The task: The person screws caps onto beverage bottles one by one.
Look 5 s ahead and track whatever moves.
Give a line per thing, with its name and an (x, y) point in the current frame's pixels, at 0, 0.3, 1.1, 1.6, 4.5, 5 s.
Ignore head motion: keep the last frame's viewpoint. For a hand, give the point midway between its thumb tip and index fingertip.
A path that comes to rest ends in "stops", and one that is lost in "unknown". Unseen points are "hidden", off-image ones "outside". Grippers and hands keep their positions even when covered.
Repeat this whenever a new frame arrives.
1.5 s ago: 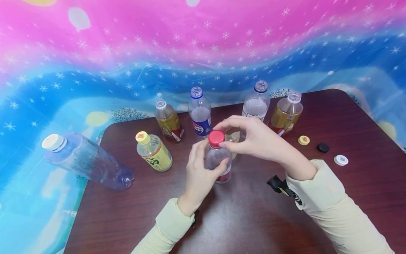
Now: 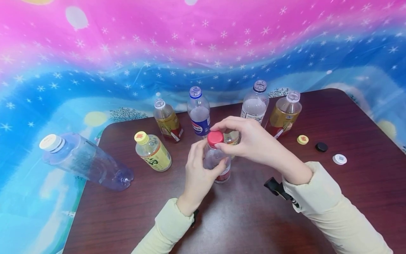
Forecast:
clear water bottle with red label: (218, 161) (218, 161) (214, 161) (186, 161) (143, 169) (143, 169)
red bottle cap: (215, 138) (214, 137) (209, 138) (172, 141) (121, 151) (121, 151)
left hand: (222, 150) (221, 149) (215, 148) (181, 151) (183, 142) (170, 111)
right hand: (217, 138) (217, 138) (221, 138) (262, 128) unknown

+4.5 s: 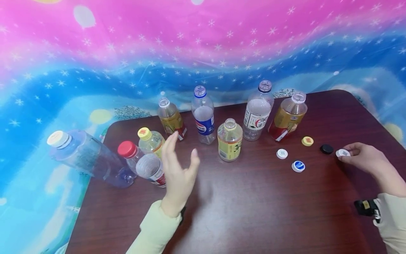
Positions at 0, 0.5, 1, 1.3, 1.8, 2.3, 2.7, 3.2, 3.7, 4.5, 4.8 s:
tea bottle with gold and red label: (172, 121) (172, 121) (172, 121) (171, 116) (181, 126) (188, 139) (209, 154) (227, 161) stops
white cap with gray print: hidden hidden (333, 148) (330, 145) (321, 136) (303, 130) (280, 128) (240, 136) (228, 143) stops
left hand: (187, 141) (174, 111) (170, 112) (171, 113) (181, 118) (191, 132) (209, 146) (226, 154) (231, 157) stops

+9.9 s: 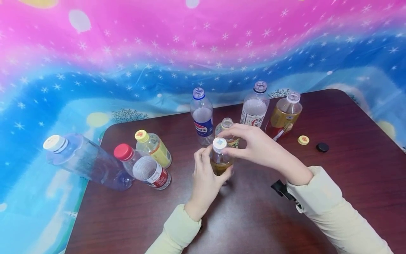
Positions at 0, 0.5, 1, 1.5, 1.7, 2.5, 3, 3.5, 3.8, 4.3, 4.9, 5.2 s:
tea bottle with gold and red label: (222, 161) (197, 149) (188, 135) (181, 130) (179, 128) (176, 131) stops
white cap with gray print: (219, 144) (189, 131) (179, 119) (172, 116) (170, 114) stops
Pepsi bottle with blue label: (202, 118) (202, 118) (202, 118) (202, 118) (202, 118) (202, 118) (202, 118) (202, 118) (203, 118) (200, 124) (206, 148) (220, 155)
blue and white Pepsi cap: hidden (295, 165) (295, 165) (295, 165) (295, 165) (295, 164) (298, 159) (297, 146) (293, 144) (290, 139) (267, 129) (246, 128)
left hand: (223, 156) (196, 143) (185, 131) (179, 127) (177, 125) (176, 123) (183, 118) (198, 106) (201, 107) (199, 114) (208, 140) (222, 149)
right hand: (225, 145) (265, 128) (291, 145) (297, 161) (296, 163) (296, 167) (299, 161) (298, 148) (295, 147) (291, 140) (267, 130) (245, 128)

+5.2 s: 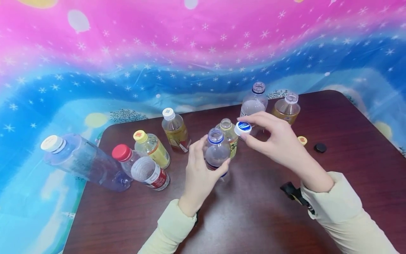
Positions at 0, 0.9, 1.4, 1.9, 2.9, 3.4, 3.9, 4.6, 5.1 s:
blue and white Pepsi cap: (243, 128) (220, 134) stops
right hand: (243, 128) (219, 134) (220, 136) stops

